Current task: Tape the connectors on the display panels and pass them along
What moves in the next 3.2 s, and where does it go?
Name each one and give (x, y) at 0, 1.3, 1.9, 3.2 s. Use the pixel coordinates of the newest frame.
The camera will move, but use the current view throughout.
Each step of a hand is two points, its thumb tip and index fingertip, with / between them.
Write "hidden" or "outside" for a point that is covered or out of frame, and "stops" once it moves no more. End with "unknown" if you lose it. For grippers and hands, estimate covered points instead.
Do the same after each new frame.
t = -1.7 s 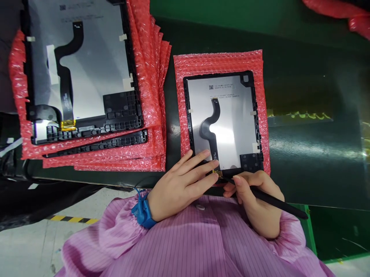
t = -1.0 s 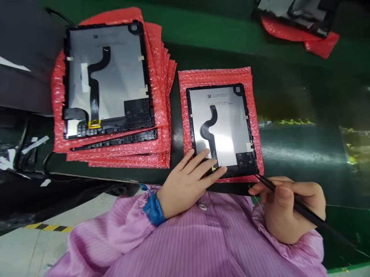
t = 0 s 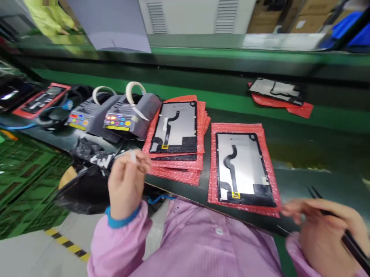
black tweezers: (341, 233) (247, 160) (258, 106) (340, 156)
display panel on red bubble wrap: (279, 93) (279, 93) (244, 80) (272, 154)
white tape strip: (134, 156) (227, 165) (225, 160) hidden
left hand: (141, 160)/(146, 156) (232, 188)/(236, 174) (235, 193)/(235, 177) (255, 137)/(249, 142)
right hand: (311, 213)/(303, 210) (226, 158)/(241, 159) (254, 109)/(253, 104) (303, 160)/(321, 154)

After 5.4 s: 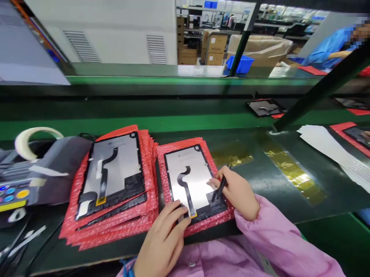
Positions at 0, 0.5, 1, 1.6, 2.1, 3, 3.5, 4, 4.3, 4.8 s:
black tweezers: (222, 185) (244, 154) (253, 160) (251, 166) (252, 165) (223, 215) (224, 218) stops
right hand: (213, 179)/(222, 181) (231, 147)/(235, 149) (236, 156)/(242, 162) (233, 160)/(241, 167) (233, 160)/(241, 167) (204, 211)/(212, 220) stops

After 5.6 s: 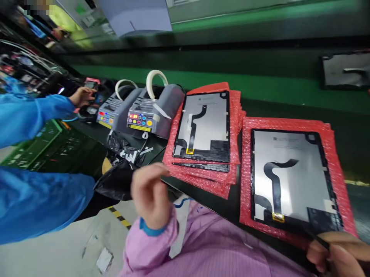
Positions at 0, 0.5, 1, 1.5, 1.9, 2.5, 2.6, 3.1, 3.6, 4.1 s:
black tweezers: hidden hidden (358, 265) (350, 268) (364, 257) outside outside (306, 169) (302, 165) outside
white tape strip: hidden hidden (145, 138) (263, 196) (281, 223) (307, 221) (354, 224) (269, 176) (267, 171) (264, 172)

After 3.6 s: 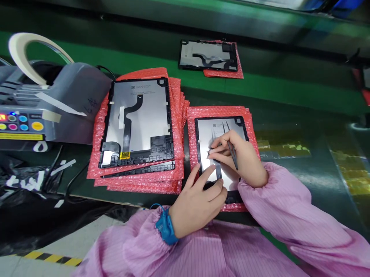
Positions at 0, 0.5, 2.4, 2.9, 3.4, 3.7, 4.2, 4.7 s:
black tweezers: (232, 150) (269, 124) hidden hidden hidden (363, 230) (293, 174) (263, 140)
display panel on red bubble wrap: (209, 57) (209, 57) outside (306, 95) outside (261, 182) (245, 172) (230, 153)
left hand: (223, 201)/(224, 190) (218, 206)/(223, 191) (127, 190)/(130, 168) (136, 253)/(150, 200) outside/(273, 173) (252, 200)/(241, 171) (218, 145)/(211, 134) (195, 148)/(188, 123)
right hand: (208, 155)/(224, 149) (246, 121)/(265, 119) outside unknown

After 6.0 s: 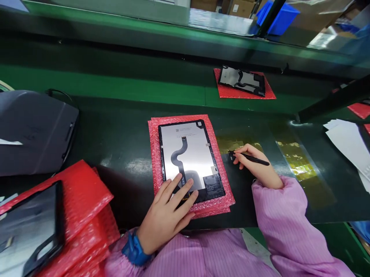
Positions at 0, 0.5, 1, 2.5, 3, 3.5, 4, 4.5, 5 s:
black tweezers: (250, 158) (249, 193) (219, 217) hidden hidden hidden (195, 222) (180, 206) (177, 217)
white tape strip: hidden hidden hidden hidden hidden outside (154, 202) (165, 218) (164, 227)
small amber tape piece: (230, 155) (204, 182) (187, 198) stops
left hand: (190, 208)/(196, 194) (175, 214)/(186, 192) (175, 211)/(186, 197) (184, 215)/(195, 198) outside outside (143, 206)/(147, 211) (159, 231)/(165, 233) (154, 241)/(160, 245)
right hand: (233, 154)/(235, 156) (229, 184)/(230, 188) (198, 204)/(199, 208) unknown

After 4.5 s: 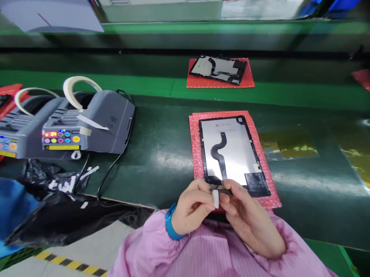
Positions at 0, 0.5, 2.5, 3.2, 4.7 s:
black tweezers: (227, 192) (227, 200) (293, 187) (253, 141) (267, 142)
white tape strip: (216, 199) (216, 206) (212, 189) (229, 157) (213, 153)
left hand: (212, 208)/(215, 211) (208, 216)/(213, 220) (209, 197)/(212, 197) (229, 193)/(235, 179) (200, 178)/(193, 150)
right hand: (231, 182)/(222, 189) (234, 194)/(224, 204) (262, 186)/(260, 196) (225, 155)/(235, 150) (246, 142)/(259, 149)

